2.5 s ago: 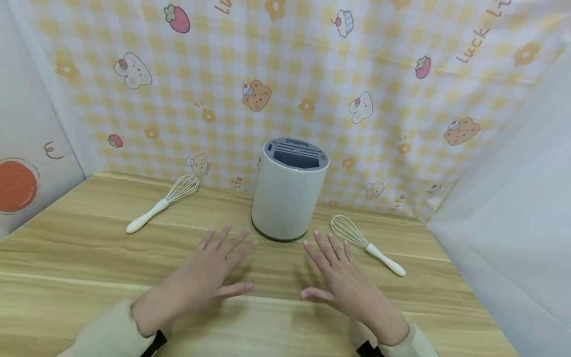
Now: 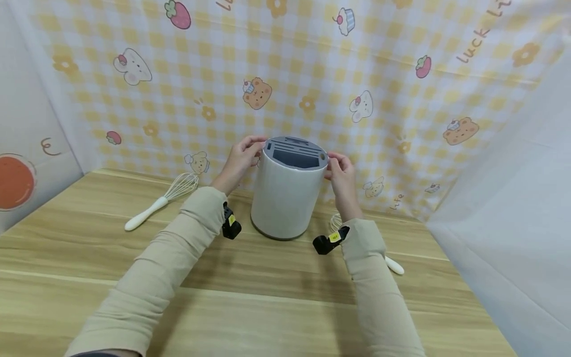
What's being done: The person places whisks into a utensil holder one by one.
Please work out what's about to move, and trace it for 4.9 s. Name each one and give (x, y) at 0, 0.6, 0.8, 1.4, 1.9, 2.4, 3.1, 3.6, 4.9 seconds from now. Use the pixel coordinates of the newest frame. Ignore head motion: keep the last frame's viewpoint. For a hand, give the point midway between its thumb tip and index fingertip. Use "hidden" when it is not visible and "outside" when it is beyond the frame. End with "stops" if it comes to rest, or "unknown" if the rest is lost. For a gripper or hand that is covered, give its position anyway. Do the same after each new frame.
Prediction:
white cylindrical utensil holder: (288, 189) (286, 191) (284, 193) (281, 200) (276, 206) (273, 215) (271, 222) (266, 225) (265, 225)
left hand: (261, 139) (257, 141) (255, 143) (247, 150) (241, 156) (235, 164) (231, 171) (225, 170) (223, 173)
right hand: (326, 156) (324, 158) (323, 160) (320, 166) (319, 171) (318, 179) (319, 187) (313, 189) (374, 192)

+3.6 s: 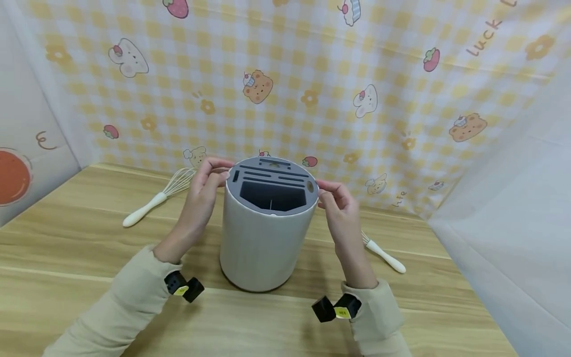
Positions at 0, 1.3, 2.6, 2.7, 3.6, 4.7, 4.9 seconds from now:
white whisk: (367, 243) (367, 243) (367, 242) (367, 242) (380, 217) (428, 165) (427, 165)
right hand: (315, 187) (377, 190) (363, 246) (363, 246) (375, 220) (407, 176) (398, 175)

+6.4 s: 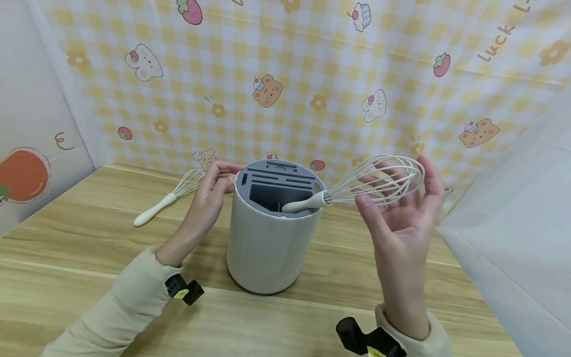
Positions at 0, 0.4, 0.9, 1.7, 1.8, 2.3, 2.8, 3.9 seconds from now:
white whisk: (350, 192) (336, 192) (329, 185) (305, 194) (299, 199) stops
right hand: (388, 178) (365, 180) (357, 175) (316, 187) (313, 189) (321, 183) (342, 182) (319, 197)

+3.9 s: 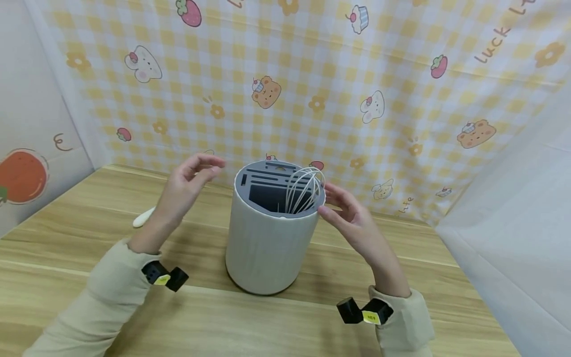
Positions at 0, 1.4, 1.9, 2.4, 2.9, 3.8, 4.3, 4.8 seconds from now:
white whisk: (168, 200) (177, 199) (183, 204) (180, 211) (179, 168) (154, 117) (171, 129) (223, 161)
left hand: (216, 165) (173, 194) (177, 202) (180, 206) (174, 165) (152, 125) (172, 136) (207, 153)

